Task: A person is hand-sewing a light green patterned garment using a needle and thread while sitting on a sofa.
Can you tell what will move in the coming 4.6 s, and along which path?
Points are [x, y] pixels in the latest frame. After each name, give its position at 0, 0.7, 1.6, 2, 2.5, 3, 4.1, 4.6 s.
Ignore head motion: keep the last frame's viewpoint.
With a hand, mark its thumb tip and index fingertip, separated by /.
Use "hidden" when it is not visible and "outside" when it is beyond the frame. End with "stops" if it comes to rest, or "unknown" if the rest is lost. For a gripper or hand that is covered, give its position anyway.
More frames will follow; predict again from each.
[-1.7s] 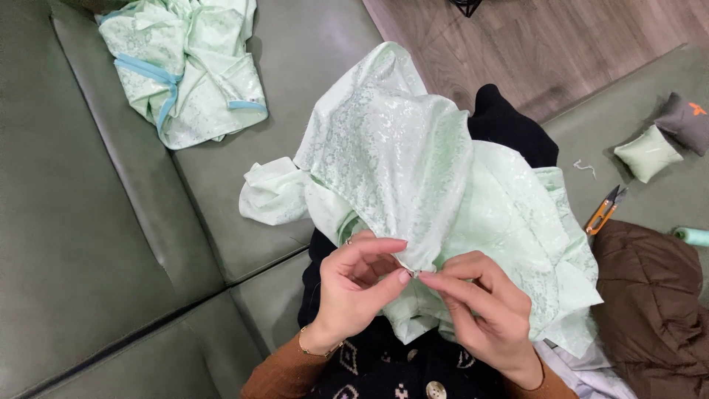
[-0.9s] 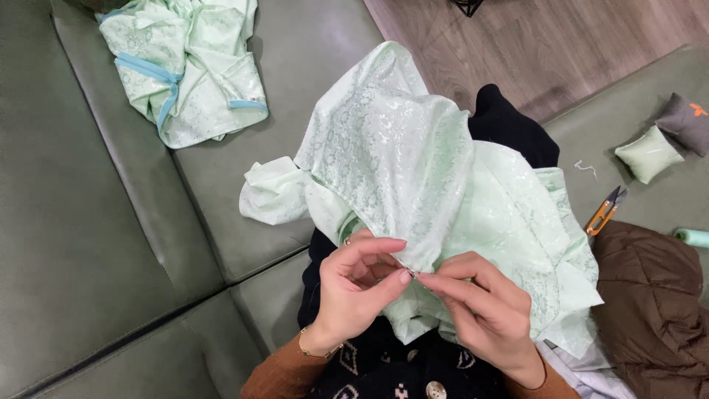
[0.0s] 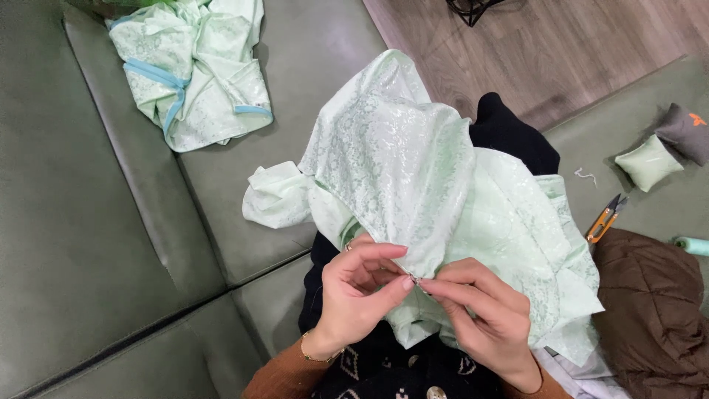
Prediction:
light green patterned garment: [435, 206] [435, 207] [423, 213] [426, 217] [435, 215] [438, 218] [460, 231] [441, 222]
sewing needle with thread: [418, 280] [420, 278] [510, 211] [532, 198] hidden hidden hidden hidden
left hand: [412, 281]/[404, 252] [415, 281]/[410, 250] [401, 265]/[438, 252] [391, 283]/[410, 295] [369, 284]/[387, 289] [409, 297]/[407, 287] [357, 160]/[358, 150] [271, 131]/[242, 120]
right hand: [434, 289]/[426, 280] [436, 284]/[428, 277] [516, 201]/[512, 218] [549, 184]/[548, 203] unknown

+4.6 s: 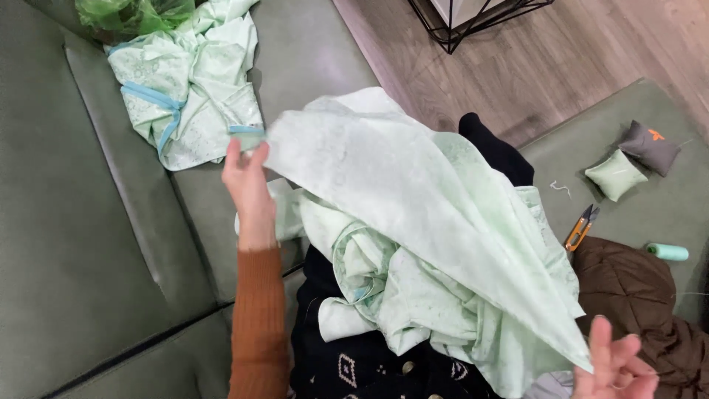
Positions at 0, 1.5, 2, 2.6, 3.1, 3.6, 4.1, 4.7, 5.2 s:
left hand: [265, 147]/[237, 138] [423, 294]/[421, 270] [424, 298]/[420, 279] [423, 303]/[415, 278] [424, 306]/[418, 278] [423, 308]/[416, 281] [420, 299]/[415, 271] [415, 297]/[411, 276] [416, 302]/[410, 280]
right hand: [653, 381]/[640, 349] [447, 305]/[439, 290] [441, 308]/[440, 294] [443, 311]/[438, 298] [445, 309]/[438, 300] [440, 313]/[435, 303] [439, 308]/[436, 296] [439, 308]/[432, 297] [438, 311]/[431, 299]

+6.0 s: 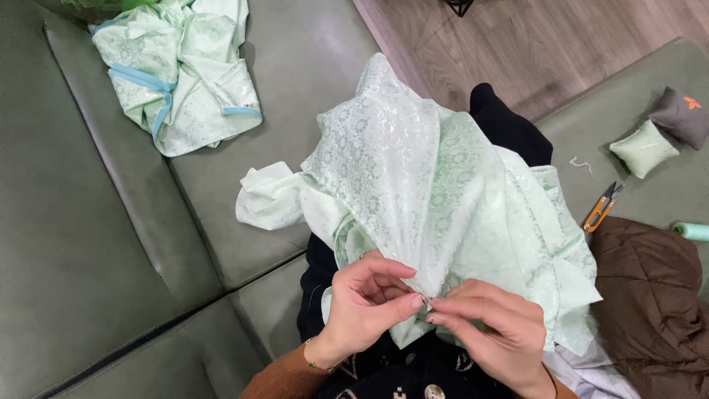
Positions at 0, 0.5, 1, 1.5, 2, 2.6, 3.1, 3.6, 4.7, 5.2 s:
sewing needle with thread: [428, 300] [431, 294] [422, 286] [421, 287] [420, 292] [420, 295] [421, 285] [417, 281] [417, 289] [411, 274]
left hand: [420, 303]/[410, 277] [426, 299]/[416, 263] [414, 284]/[409, 261] [413, 287]/[405, 267] [413, 294]/[406, 265] [414, 296]/[408, 267] [417, 292]/[406, 259] [407, 283]/[400, 258] [411, 291]/[402, 258] [412, 284]/[402, 256]
right hand: [430, 317]/[434, 303] [437, 304]/[440, 294] [447, 302]/[432, 290] [438, 305]/[429, 291] [441, 306]/[428, 295] [439, 304]/[429, 296] [442, 294]/[429, 285] [440, 295]/[428, 285] [441, 293]/[426, 290] [437, 285]/[419, 275]

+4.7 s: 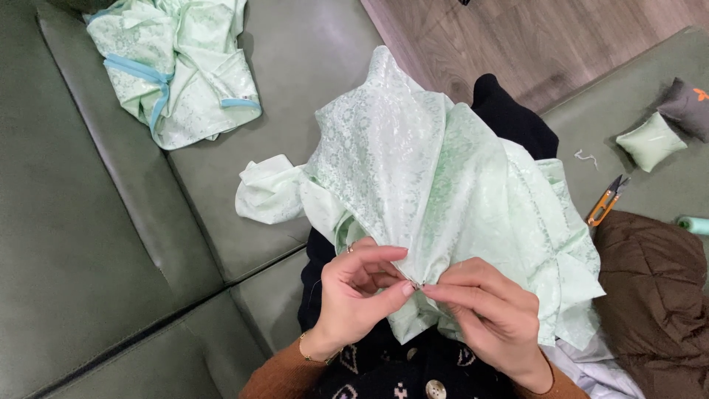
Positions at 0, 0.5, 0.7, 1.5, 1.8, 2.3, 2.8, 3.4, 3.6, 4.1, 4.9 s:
sewing needle with thread: [419, 286] [413, 271] [414, 270] [412, 277] [411, 278] [412, 282] [414, 282] [418, 270] [422, 261] [427, 258] hidden
left hand: [413, 288]/[403, 254] [414, 280]/[404, 252] [405, 272]/[402, 252] [405, 278]/[399, 251] [404, 280]/[397, 253] [406, 283]/[398, 254] [408, 283]/[397, 256] [414, 275]/[410, 244] [422, 273]/[419, 245] [426, 267]/[429, 245] [428, 278]/[428, 281]
right hand: [443, 290]/[428, 287] [439, 282]/[421, 272] [442, 283]/[427, 271] [447, 283]/[422, 278] [437, 289]/[421, 280] [442, 287]/[423, 280] [432, 289]/[422, 282] [435, 278]/[426, 270] [434, 261]/[434, 257] [431, 257]/[428, 249] [657, 53]/[662, 62]

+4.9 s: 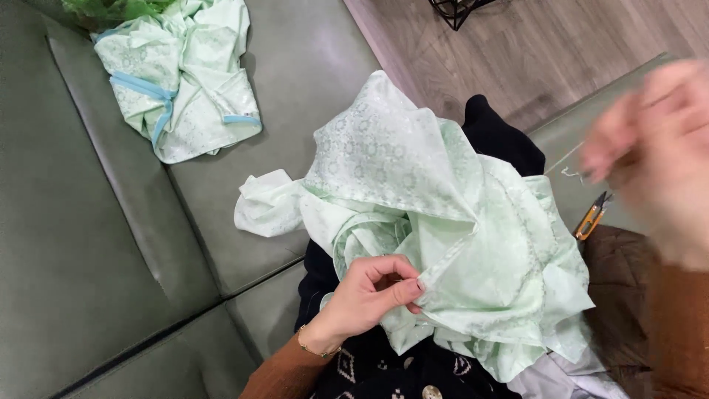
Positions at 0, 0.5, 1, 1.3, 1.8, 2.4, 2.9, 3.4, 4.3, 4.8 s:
light green patterned garment: [434, 222] [440, 222] [438, 222] [428, 215] [423, 215] [414, 205] stops
left hand: [421, 286]/[421, 290] [419, 280]/[419, 280] [407, 254]/[409, 260] [444, 282]/[452, 266] [395, 254]/[367, 249] [389, 265]/[384, 245] [392, 269]/[386, 248] [391, 273]/[387, 249] [391, 276]/[383, 254] [395, 276]/[388, 239]

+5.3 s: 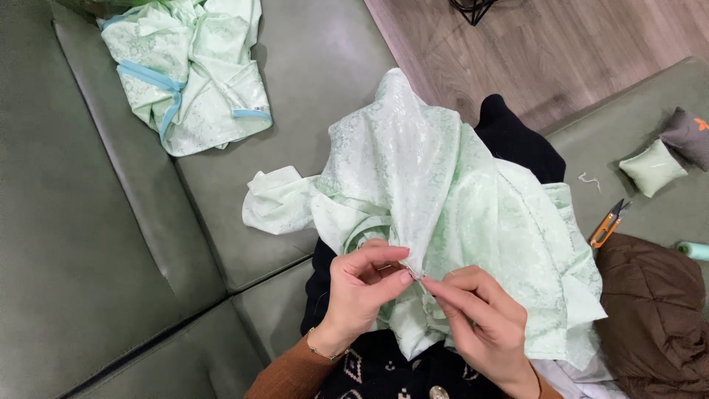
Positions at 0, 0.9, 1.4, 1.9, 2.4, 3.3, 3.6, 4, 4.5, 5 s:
right hand: [438, 291]/[429, 279] [436, 296]/[426, 281] [437, 300]/[425, 283] [440, 303]/[424, 285] [435, 307]/[426, 287] [426, 305]/[423, 288] [432, 300]/[424, 291] [434, 299]/[428, 289] [435, 299]/[432, 285] [441, 298]/[430, 288]

